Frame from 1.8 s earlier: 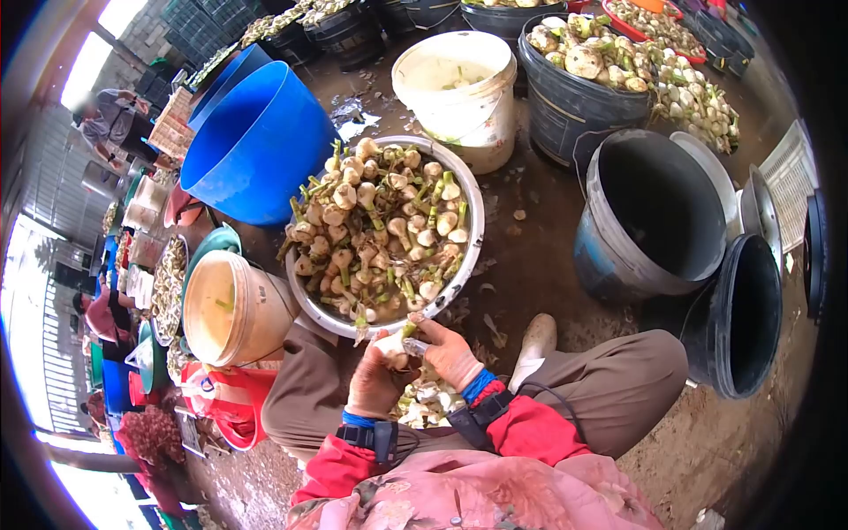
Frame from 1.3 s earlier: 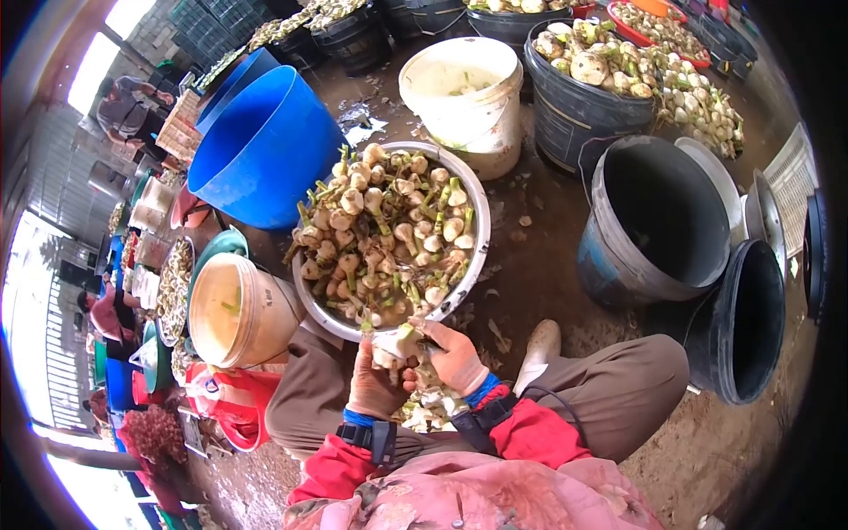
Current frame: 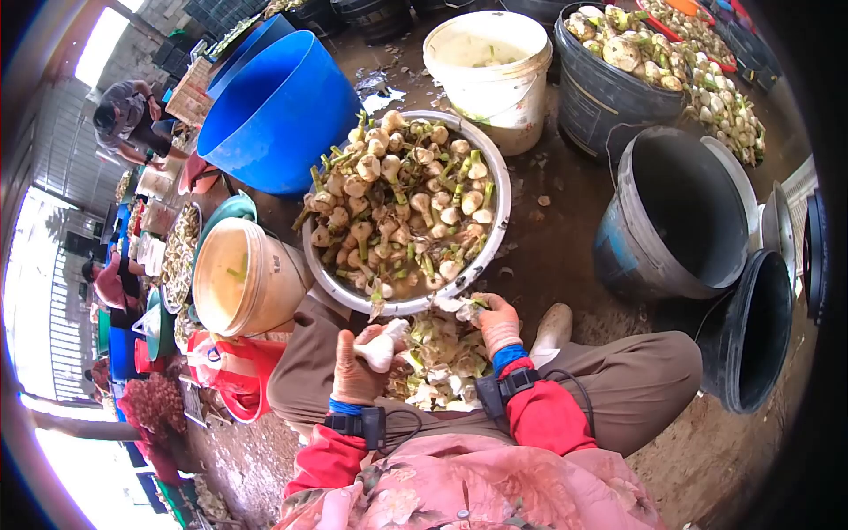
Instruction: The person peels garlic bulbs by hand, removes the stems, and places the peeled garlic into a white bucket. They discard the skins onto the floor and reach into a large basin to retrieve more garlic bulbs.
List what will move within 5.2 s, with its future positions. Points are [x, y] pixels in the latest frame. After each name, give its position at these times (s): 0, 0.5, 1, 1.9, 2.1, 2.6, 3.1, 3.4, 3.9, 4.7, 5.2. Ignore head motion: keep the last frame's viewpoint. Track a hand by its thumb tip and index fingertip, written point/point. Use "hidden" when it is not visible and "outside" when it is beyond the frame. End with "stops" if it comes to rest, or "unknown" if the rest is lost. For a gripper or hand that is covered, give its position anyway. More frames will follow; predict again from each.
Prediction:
small knife: [474, 305] [440, 318] [453, 318] hidden hidden hidden [447, 317] [442, 325] [423, 331] [435, 331] [439, 328]
large garlic bulb: [378, 351] [402, 338] [297, 308] hidden hidden hidden hidden hidden hidden hidden hidden
left hand: [342, 333]/[383, 326] [383, 332]/[394, 327] [276, 317]/[300, 302] [416, 315]/[420, 317] [438, 319]/[443, 319] [406, 331]/[413, 337] [447, 331]/[453, 315] [451, 338]/[447, 316] [405, 318]/[424, 322] [421, 321]/[435, 324] [426, 310]/[440, 311]
right hand: [472, 310]/[470, 296] [439, 310]/[433, 296] [447, 312]/[447, 301] [417, 333]/[427, 294] [425, 336]/[428, 311] [460, 312]/[449, 308] [456, 301]/[430, 325] [457, 302]/[434, 317] [412, 349]/[418, 311] [438, 337]/[426, 310] [445, 328]/[430, 297]

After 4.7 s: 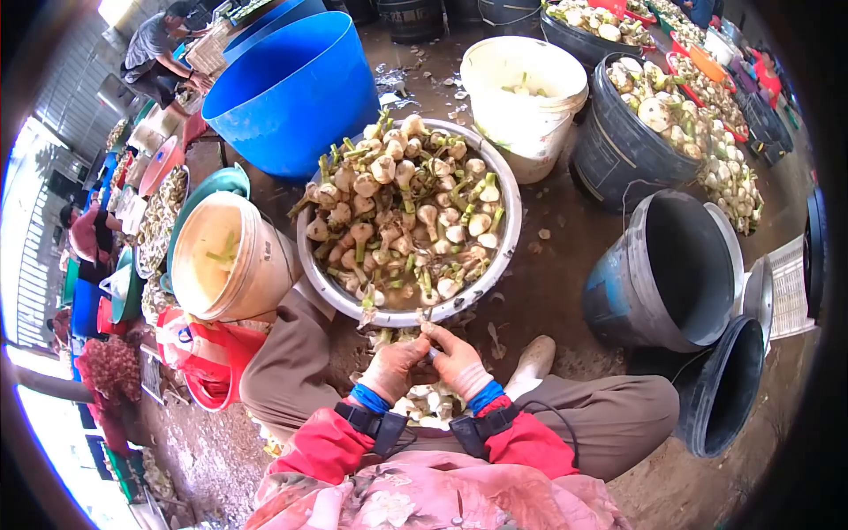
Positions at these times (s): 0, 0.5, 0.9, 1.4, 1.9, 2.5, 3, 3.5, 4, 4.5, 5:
small knife: [432, 350] [436, 347] [463, 317] [455, 323] [467, 326] [426, 348] [437, 354] [426, 357] [428, 357] [492, 337] [439, 344]
garlic bulb with green stem: hidden hidden hidden hidden [413, 295] [407, 342] [420, 366] [407, 366] [398, 349] [351, 352] [378, 362]
left hand: [423, 339]/[435, 343] [431, 330]/[442, 332] [408, 280]/[404, 272] [404, 299]/[407, 275] [409, 305]/[417, 296] [428, 367]/[410, 326] [427, 384]/[428, 343] [388, 374]/[415, 348] [380, 341]/[375, 317] [319, 333]/[352, 330] [356, 339]/[395, 345]
right hand: [435, 356]/[425, 328] [441, 347]/[431, 315] [461, 317]/[463, 301] [457, 321]/[457, 306] [470, 323]/[462, 312] [422, 346]/[419, 327] [428, 353]/[427, 330] [426, 356]/[422, 327] [428, 363]/[423, 337] [490, 328]/[487, 311] [442, 348]/[434, 328]

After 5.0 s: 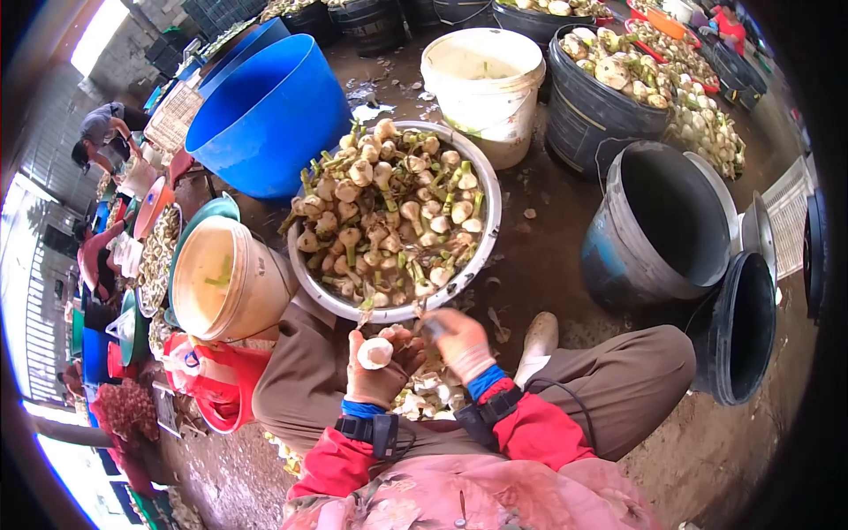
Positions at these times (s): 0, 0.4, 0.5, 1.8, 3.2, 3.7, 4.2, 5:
small knife: [433, 327] [440, 338] [439, 338] [431, 334] [433, 332] hidden hidden [445, 314]
garlic bulb with green stem: [375, 352] [410, 182] [418, 112] hidden hidden hidden hidden hidden
garlic bulb with green stem: hidden hidden hidden [415, 339] [402, 319] [371, 309] [422, 116] hidden
left hand: [351, 332]/[389, 333] [377, 173]/[409, 178] [377, 117]/[416, 124] [426, 354]/[418, 319] [411, 322]/[393, 304] [343, 302]/[356, 301] [369, 135]/[396, 133] [428, 276]/[428, 264]
right hand: [438, 331]/[426, 313] [435, 338]/[428, 325] [437, 341]/[426, 322] [427, 333]/[423, 311] [433, 334]/[424, 314] [429, 360]/[416, 344] [436, 369]/[425, 356] [441, 320]/[437, 304]

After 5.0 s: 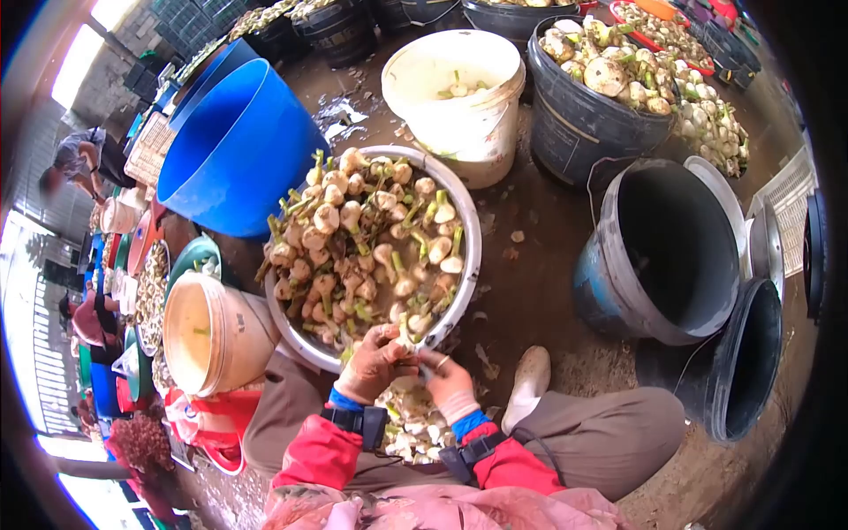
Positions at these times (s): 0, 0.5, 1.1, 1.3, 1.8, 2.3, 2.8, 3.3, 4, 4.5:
small knife: [424, 368] [412, 389] [415, 384] [413, 387] [405, 401] [444, 390] [430, 384] [421, 381] [441, 366] [434, 360]
garlic bulb with green stem: [403, 344] [395, 398] [394, 391] [395, 394] [384, 400] [419, 409] [658, 229] hidden hidden hidden
garlic bulb with long stem: hidden hidden hidden hidden hidden hidden hidden hidden [409, 290] [404, 354]
left hand: [395, 347]/[400, 324] [406, 413]/[392, 386] [400, 399]/[383, 371] [404, 407]/[385, 370] [385, 398]/[382, 382] [338, 363]/[353, 360] [505, 283]/[513, 261] [417, 285]/[403, 277] [416, 294]/[402, 278] [404, 341]/[409, 331]
right hand: [420, 375]/[414, 358] [403, 396]/[397, 370] [406, 389]/[404, 368] [409, 390]/[405, 368] [404, 402]/[392, 370] [431, 401]/[421, 375] [413, 401]/[401, 388] [422, 385]/[417, 369] [433, 368]/[437, 347] [431, 360]/[436, 337]

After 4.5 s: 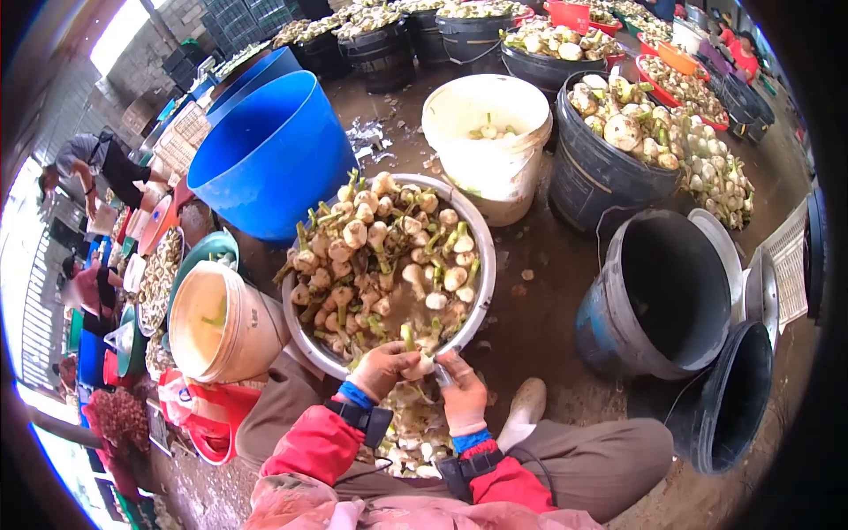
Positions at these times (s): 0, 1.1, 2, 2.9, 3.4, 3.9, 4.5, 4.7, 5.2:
small knife: [441, 375] [423, 404] [431, 399] [422, 411] [413, 404] [409, 412] [403, 423] [403, 416] [424, 403]
garlic bulb with long stem: [415, 366] [397, 403] [401, 400] [379, 402] [392, 407] [444, 430] [380, 410] [378, 411] [395, 416]
left hand: [418, 353]/[422, 345] [400, 414]/[390, 382] [380, 395]/[402, 378] [359, 379]/[385, 377] [405, 411]/[390, 390] [430, 445]/[428, 439] [361, 420]/[354, 399] [368, 422]/[360, 406] [384, 434]/[376, 421]
right hand: [439, 374]/[446, 354] [418, 404]/[414, 379] [428, 397]/[423, 375] [400, 421]/[400, 394] [419, 404]/[406, 385] [473, 381]/[472, 377] [398, 424]/[395, 391] [398, 420]/[400, 388] [422, 400]/[420, 382]

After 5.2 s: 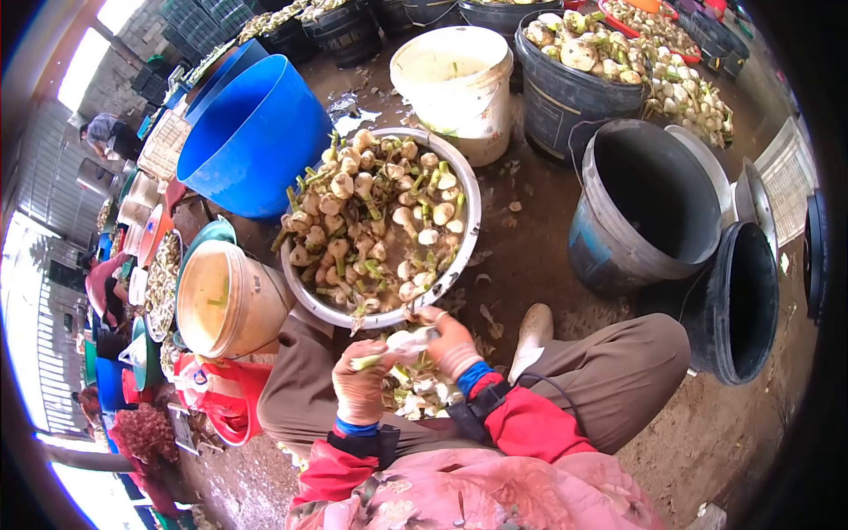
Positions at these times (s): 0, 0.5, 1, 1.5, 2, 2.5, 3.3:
garlic bulb with long stem: [401, 346] [528, 213] hidden hidden hidden hidden hidden
garlic bulb with green stem: hidden hidden [434, 244] [432, 248] [402, 337] [401, 342] [408, 344]
left hand: [390, 360]/[381, 349] [485, 242]/[499, 214] [445, 234]/[438, 232] [439, 244]/[438, 243] [422, 337]/[416, 325] [420, 346]/[409, 322] [416, 346]/[403, 320]
right hand: [427, 331]/[422, 313] [430, 356]/[420, 349] [428, 340]/[424, 331] [435, 328]/[429, 320] [414, 330]/[411, 315] [431, 330]/[423, 312] [421, 335]/[413, 315]

